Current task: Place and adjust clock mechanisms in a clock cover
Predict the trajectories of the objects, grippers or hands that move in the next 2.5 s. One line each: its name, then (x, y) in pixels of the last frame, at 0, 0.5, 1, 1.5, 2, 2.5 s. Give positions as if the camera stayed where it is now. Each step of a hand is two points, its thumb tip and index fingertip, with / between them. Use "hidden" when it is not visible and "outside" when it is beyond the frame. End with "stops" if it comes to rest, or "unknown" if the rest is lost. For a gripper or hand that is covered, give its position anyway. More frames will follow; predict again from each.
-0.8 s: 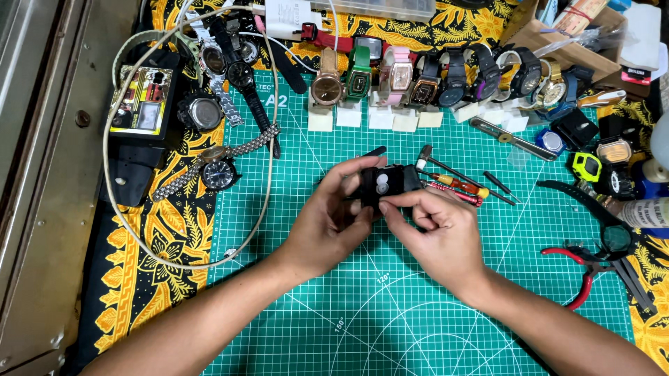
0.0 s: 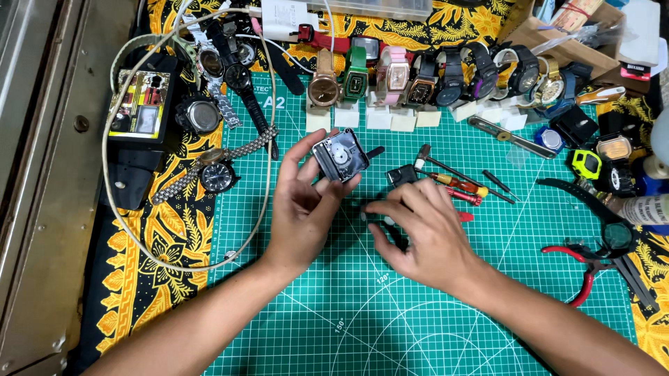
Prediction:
black clock mechanism case: (341, 157) (343, 158) (346, 158) (370, 175) (375, 179) (378, 185)
small white gear: (363, 216) (360, 241) (360, 241) hidden hidden hidden
left hand: (342, 186)/(323, 133) (348, 193)/(327, 132) (349, 196)/(328, 134) (372, 214)/(361, 154) (387, 219)/(366, 162) (388, 223)/(362, 178)
right hand: (373, 225)/(368, 210) (377, 214)/(374, 202) (384, 210)/(386, 204) (398, 190)/(400, 179) (387, 199)/(390, 192) (392, 194)/(394, 191)

